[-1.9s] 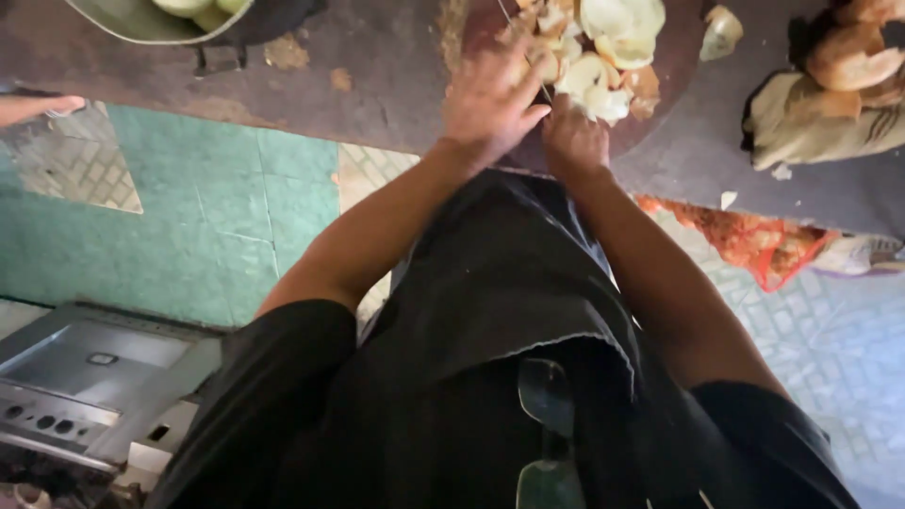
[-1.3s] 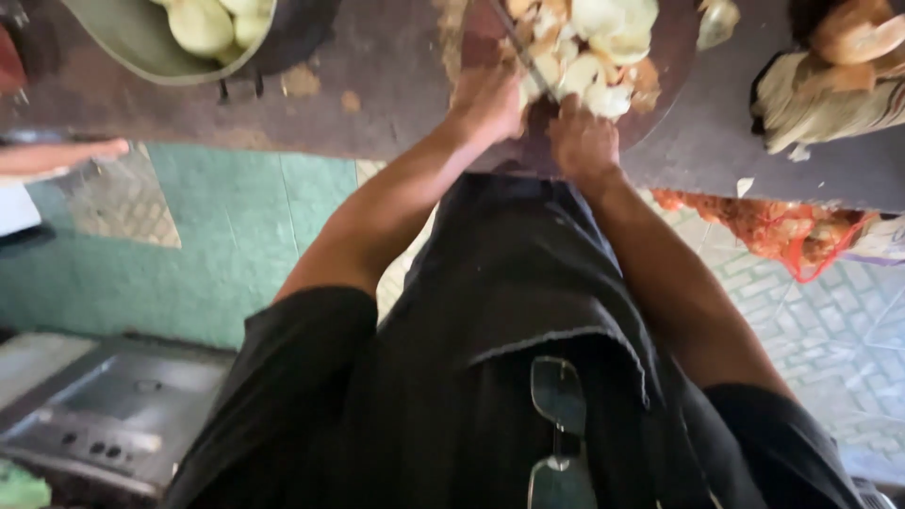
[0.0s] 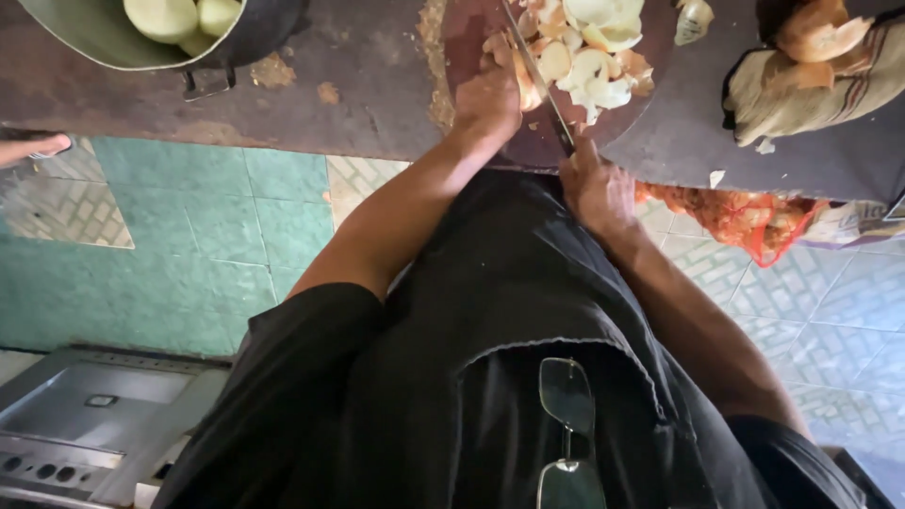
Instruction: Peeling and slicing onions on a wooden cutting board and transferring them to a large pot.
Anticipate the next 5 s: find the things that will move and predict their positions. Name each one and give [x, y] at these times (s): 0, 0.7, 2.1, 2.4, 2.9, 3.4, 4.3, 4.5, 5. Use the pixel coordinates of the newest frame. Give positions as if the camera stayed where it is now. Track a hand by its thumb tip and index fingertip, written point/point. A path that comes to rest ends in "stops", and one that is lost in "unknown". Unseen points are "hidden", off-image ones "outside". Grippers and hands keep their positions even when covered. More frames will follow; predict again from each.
large kitchen knife: [542, 88] [570, 76] [532, 84] [533, 70] [646, 50] [592, 72] [559, 93] [555, 111] [621, 70]
onion: [515, 82] [517, 72] [521, 90] [492, 72] [520, 71] [531, 102] [518, 108] [511, 100] [487, 56]
left hand: [506, 86]/[492, 42] [506, 88]/[502, 47] [530, 112]/[522, 35] [510, 94]/[482, 44] [489, 71]/[520, 37] [503, 101]/[544, 67] [509, 77]/[535, 78] [506, 66]/[518, 54] [479, 58]/[483, 43]
right hand: [569, 158]/[578, 134] [579, 152]/[592, 136] [544, 132]/[561, 101] [553, 128]/[565, 112] [610, 94]/[623, 108] [556, 108]/[571, 93] [556, 182]/[558, 141] [562, 200]/[565, 172] [597, 138]/[622, 133]

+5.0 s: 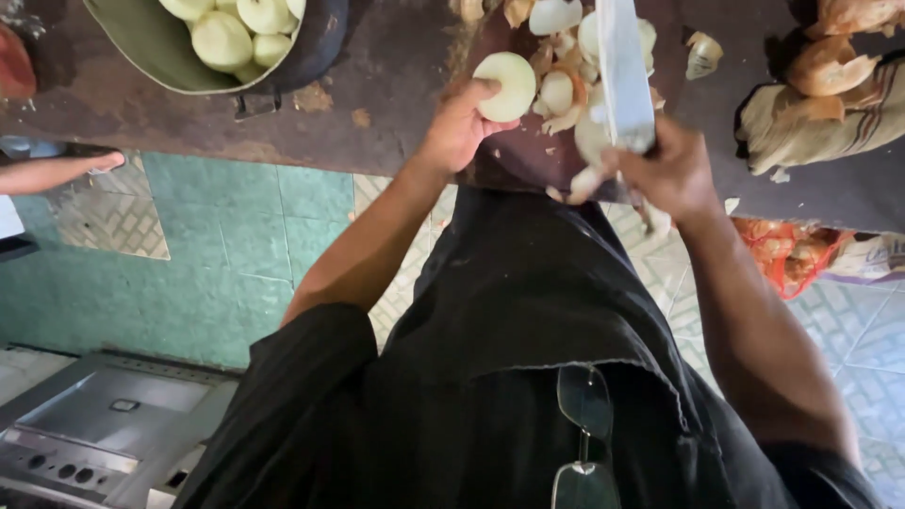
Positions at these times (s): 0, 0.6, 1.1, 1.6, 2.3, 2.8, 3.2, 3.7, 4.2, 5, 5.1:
large kitchen knife: [626, 99] [512, 81] [572, 75] [666, 80] outside outside [889, 115] [639, 144] [539, 148] [534, 138] [525, 124]
onion: [503, 86] [530, 113] [335, 39] [207, 8] hidden hidden hidden hidden hidden hidden hidden
onion: [829, 66] [829, 66] [829, 66] [829, 66] [860, 72] [840, 87] [761, 73] [525, 150] [514, 138] [515, 129] [512, 129]
left hand: [495, 88]/[501, 76] [523, 85]/[546, 73] [337, 43]/[298, 25] [221, 9]/[207, 10] [884, 43]/[813, 67] [829, 112]/[817, 70] [761, 73]/[755, 58] [542, 181]/[531, 159] [534, 167]/[506, 120] [525, 153]/[504, 116] [521, 135]/[508, 117]
right hand: [605, 161]/[628, 156] [523, 150]/[582, 133] [576, 138]/[606, 141] [661, 116]/[656, 137] [894, 213]/[898, 242] [883, 194]/[886, 219] [850, 179]/[852, 186] [660, 207]/[665, 172] [567, 207]/[567, 163] [564, 192]/[554, 158] [558, 184]/[549, 158]

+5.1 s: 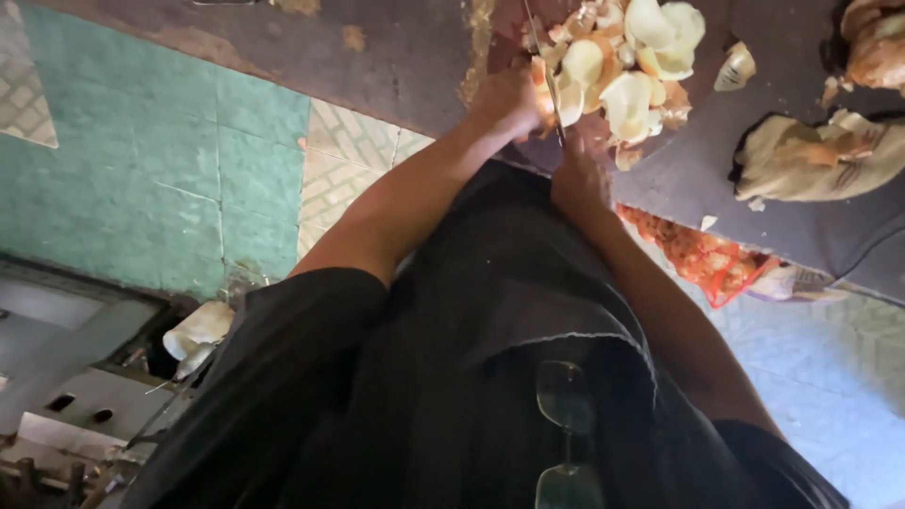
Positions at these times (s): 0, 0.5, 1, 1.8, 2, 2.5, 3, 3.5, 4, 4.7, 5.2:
large kitchen knife: [550, 92] [539, 66] [556, 70] [554, 73] [548, 75] [543, 52] [678, 87] [622, 90] [624, 107] [617, 59] [560, 61]
onion: [533, 93] [544, 94] [530, 110] [535, 100] [529, 99] [530, 89] [583, 92] [578, 114] [567, 106] [563, 102] [584, 120]
left hand: [539, 102]/[528, 77] [558, 102]/[548, 72] [527, 135]/[509, 80] [532, 122]/[524, 73] [520, 73]/[520, 64] [531, 123]/[513, 61] [551, 115]/[584, 71] [566, 152]/[580, 88] [561, 89]/[576, 73] [564, 56]/[579, 81] [586, 72]/[610, 89]
right hand: [570, 166]/[565, 136] [564, 151]/[562, 137] [575, 145]/[575, 129] [582, 152]/[578, 122] [569, 148]/[577, 117] [551, 120]/[566, 109] [656, 136]/[660, 145] [586, 144]/[617, 139] [598, 188]/[622, 183] [569, 134]/[635, 113] [559, 141]/[615, 132]

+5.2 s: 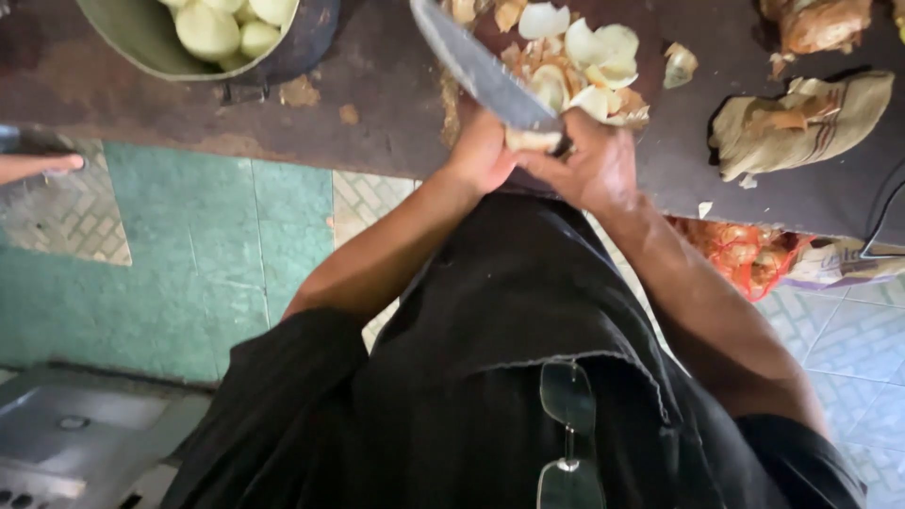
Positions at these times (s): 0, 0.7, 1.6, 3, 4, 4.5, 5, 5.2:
large kitchen knife: [502, 88] [498, 132] [686, 93] [859, 217] [561, 176] [560, 125] [537, 122] [533, 110]
onion: [529, 127] [526, 98] hidden hidden hidden hidden hidden hidden
onion: [823, 21] [823, 21] [823, 21] hidden [480, 102] [508, 117] stops
left hand: [524, 91]/[548, 100] [508, 76]/[512, 75] [177, 39]/[195, 31] outside [491, 118]/[457, 97] [527, 147]/[502, 86] [516, 140]/[502, 84] [525, 146]/[500, 87]
right hand: [517, 152]/[566, 135] [537, 191]/[537, 170] [664, 139]/[662, 158] [819, 250]/[808, 266] [612, 203]/[593, 183] [582, 175]/[580, 157] [559, 186]/[564, 158] [553, 161]/[559, 158]

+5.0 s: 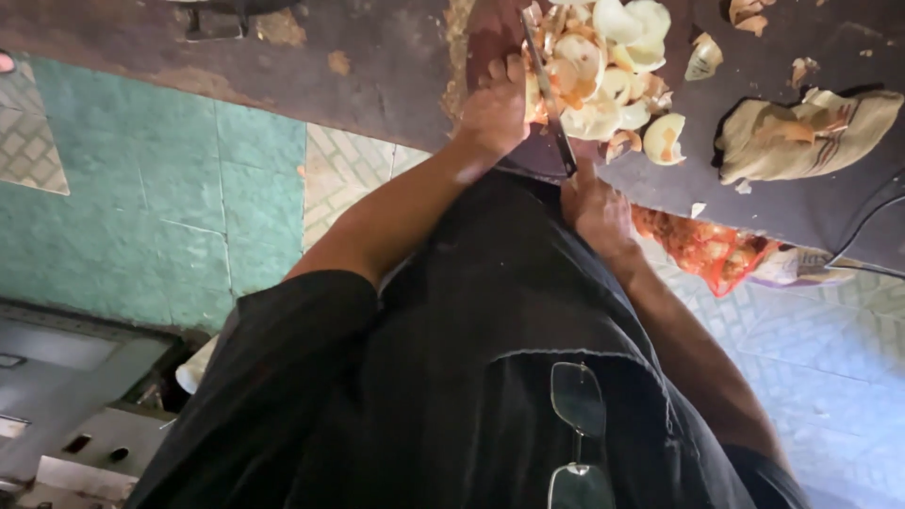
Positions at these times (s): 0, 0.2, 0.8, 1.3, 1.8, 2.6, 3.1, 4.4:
large kitchen knife: [553, 110] [549, 95] [525, 74] [541, 87] [549, 108] [537, 100] [521, 71] [627, 104]
onion: [525, 96] [524, 93] [497, 99] [488, 123] [517, 109] [524, 102] [519, 106] [578, 112]
left hand: [522, 122]/[517, 59] [530, 128]/[514, 61] [508, 135]/[483, 61] [487, 144]/[490, 81] [498, 126]/[503, 81] [514, 118]/[501, 71] [518, 135]/[509, 70] [545, 111]/[578, 77]
right hand: [566, 182]/[575, 152] [563, 154]/[568, 149] [539, 133]/[555, 112] [546, 139]/[562, 125] [564, 187]/[574, 140] [561, 171]/[565, 136] [548, 143]/[555, 124] [618, 122]/[618, 144]

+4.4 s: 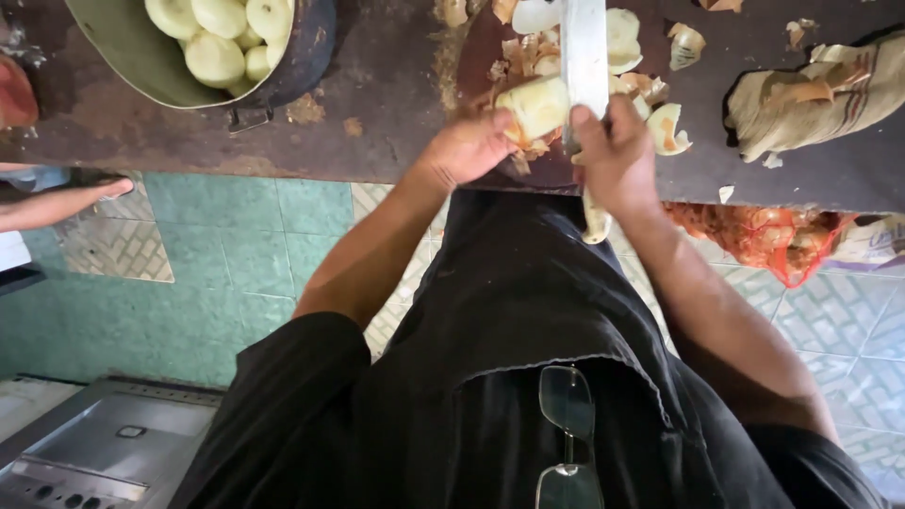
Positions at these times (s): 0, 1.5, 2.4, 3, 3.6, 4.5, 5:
large kitchen knife: [585, 92] [546, 108] [535, 44] [543, 80] [663, 98] outside outside
onion: [533, 109] [515, 68] [511, 103] [485, 56] [211, 32] hidden hidden
left hand: [511, 116]/[539, 81] [506, 65]/[504, 55] [509, 76]/[531, 68] [476, 52]/[473, 51] [171, 23]/[177, 43] [536, 109]/[516, 82] [499, 198]/[470, 184]
right hand: [576, 110]/[592, 132] [564, 182]/[570, 164] [531, 128]/[582, 99] [547, 152]/[565, 133] [639, 152]/[664, 168] outside outside

